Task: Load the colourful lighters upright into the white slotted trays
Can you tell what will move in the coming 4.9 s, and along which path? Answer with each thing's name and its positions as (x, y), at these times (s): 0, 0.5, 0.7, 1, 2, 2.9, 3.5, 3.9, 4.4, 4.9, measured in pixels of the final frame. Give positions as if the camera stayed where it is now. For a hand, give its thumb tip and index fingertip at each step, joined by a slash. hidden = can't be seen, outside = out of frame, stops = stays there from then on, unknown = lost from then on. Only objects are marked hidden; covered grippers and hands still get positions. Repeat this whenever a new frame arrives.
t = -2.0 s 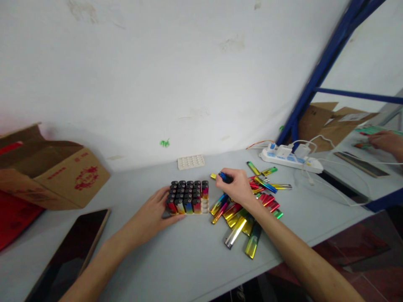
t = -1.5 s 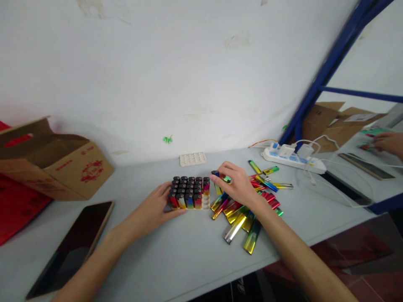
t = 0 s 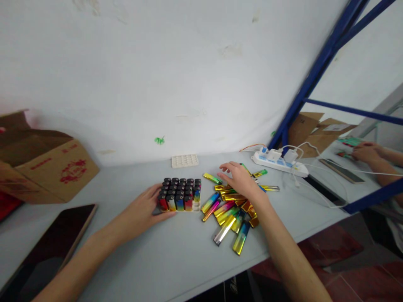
green and gold lighter: (212, 179) (218, 168) (221, 168) (221, 164) (212, 179) (198, 196) (197, 200) stops
green and gold lighter: (246, 168) (246, 168) (246, 168) (246, 168) (246, 168) (246, 168) (246, 168) (244, 168) (228, 163) (218, 173)
right hand: (216, 173)/(217, 171) (212, 169)/(216, 168) (214, 158)/(221, 167) (209, 160)/(209, 164) (204, 169)/(204, 173) (190, 199)/(205, 194) (190, 194)/(211, 196) (240, 170)/(240, 165) (221, 164)/(220, 161) (203, 167)/(214, 181)

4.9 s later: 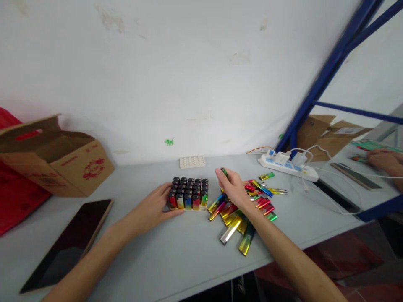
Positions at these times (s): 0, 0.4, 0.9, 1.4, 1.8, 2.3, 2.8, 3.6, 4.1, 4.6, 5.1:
white slotted tray: (189, 200) (189, 200) (189, 200) (189, 200) (189, 200) (189, 200) (189, 200) (194, 188) (204, 171) stops
white slotted tray: (192, 162) (192, 162) (192, 162) (192, 162) (192, 162) (192, 162) (194, 162) (229, 162) (206, 187) (188, 191) (189, 193)
green and gold lighter: (225, 174) (223, 176) (224, 176) (212, 188) (204, 201) (204, 200) (204, 202) (208, 188) (216, 169) stops
left hand: (182, 210)/(183, 190) (183, 210)/(183, 192) (182, 210)/(183, 192) (182, 210)/(183, 189) (182, 211)/(184, 189) (183, 210)/(184, 190) (183, 210)/(184, 190) (188, 195)/(185, 180) (192, 182)/(190, 169) (177, 194)/(178, 186) (179, 205)/(177, 188)
right hand: (210, 168)/(221, 182) (210, 173)/(221, 185) (210, 172)/(219, 182) (203, 185)/(206, 191) (197, 199)/(201, 195) (195, 204)/(200, 192) (207, 170)/(202, 166) (236, 169)/(236, 170) (219, 194)/(220, 192) (201, 205)/(200, 196) (206, 216)/(203, 211)

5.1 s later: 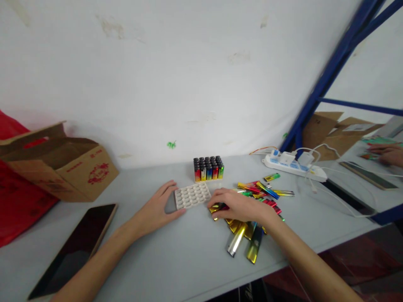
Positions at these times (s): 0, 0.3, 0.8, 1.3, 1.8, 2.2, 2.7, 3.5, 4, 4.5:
white slotted tray: (193, 195) (193, 197) (204, 202) stops
blue and gold lighter: (217, 207) (218, 202) (210, 174) (214, 180) (214, 179) (218, 181) (202, 189) (191, 190) stops
red and gold lighter: (246, 187) (246, 187) (246, 187) (246, 187) (246, 187) (246, 187) (246, 187) (246, 187) (246, 183) (225, 175)
left hand: (182, 208)/(180, 191) (184, 210)/(181, 192) (195, 216)/(192, 194) (196, 218)/(193, 196) (195, 220)/(190, 198) (194, 218)/(189, 199) (196, 219)/(192, 198) stops
right hand: (210, 219)/(207, 214) (210, 206)/(209, 208) (205, 171)/(201, 173) (202, 176)/(215, 180) (201, 174)/(213, 186) (206, 176)/(217, 187) (193, 188)/(206, 196) (195, 189)/(196, 185) (242, 187)/(241, 186) (222, 171)/(221, 175)

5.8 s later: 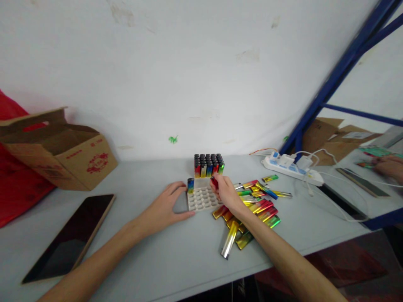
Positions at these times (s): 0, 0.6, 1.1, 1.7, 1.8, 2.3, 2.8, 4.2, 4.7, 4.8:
red and gold lighter: (215, 182) (213, 184) (198, 192) (194, 188) (193, 189) (190, 187) stops
blue and gold lighter: (268, 190) (268, 190) (268, 190) (268, 190) (268, 190) (265, 185) (266, 178) (208, 181) stops
right hand: (210, 167)/(215, 188) (205, 168)/(211, 191) (188, 189)/(198, 194) (185, 191)/(193, 193) (185, 192)/(193, 192) (256, 179)/(254, 180) (262, 180)/(264, 180) (195, 180)/(208, 189) (196, 178)/(209, 187) (196, 175)/(206, 187)

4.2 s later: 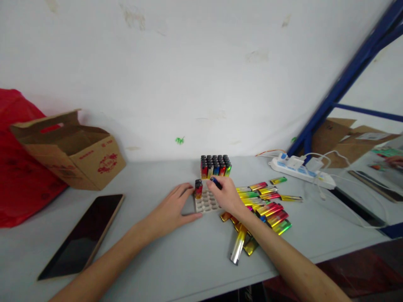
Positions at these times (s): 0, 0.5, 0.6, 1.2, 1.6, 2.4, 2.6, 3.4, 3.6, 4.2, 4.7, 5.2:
blue and gold lighter: (216, 182) (217, 182) (216, 180) (206, 192) (203, 196) (200, 192) stops
green and gold lighter: (279, 180) (279, 180) (279, 180) (279, 180) (279, 180) (279, 180) (279, 180) (227, 171) (220, 178) (219, 182) (213, 183) (203, 199)
right hand: (202, 181)/(215, 190) (203, 179)/(216, 189) (203, 176)/(212, 188) (194, 188)/(205, 197) (193, 197)/(201, 198) (264, 170)/(255, 170) (283, 184)/(273, 179) (226, 155)/(226, 165) (211, 166)/(210, 174) (213, 167)/(220, 188) (202, 183)/(209, 190) (192, 198)/(205, 202)

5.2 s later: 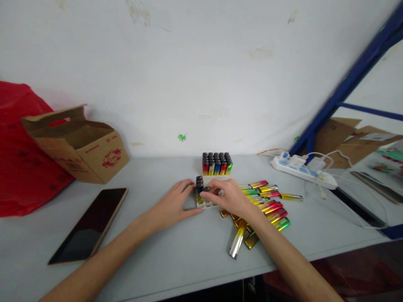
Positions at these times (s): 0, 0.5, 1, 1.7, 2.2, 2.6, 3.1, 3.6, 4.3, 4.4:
silver and gold lighter: (292, 197) (292, 197) (293, 196) (253, 160) (225, 168) (226, 175) (211, 195) (204, 198) (200, 199) (200, 199)
right hand: (193, 193)/(206, 198) (192, 198)/(209, 202) (290, 197)/(284, 192) (251, 152)/(249, 155) (213, 164)/(226, 182) (213, 172)/(226, 184) (199, 185)/(217, 198) (196, 200)/(205, 200) (236, 177)/(236, 180) (239, 185)/(238, 183)

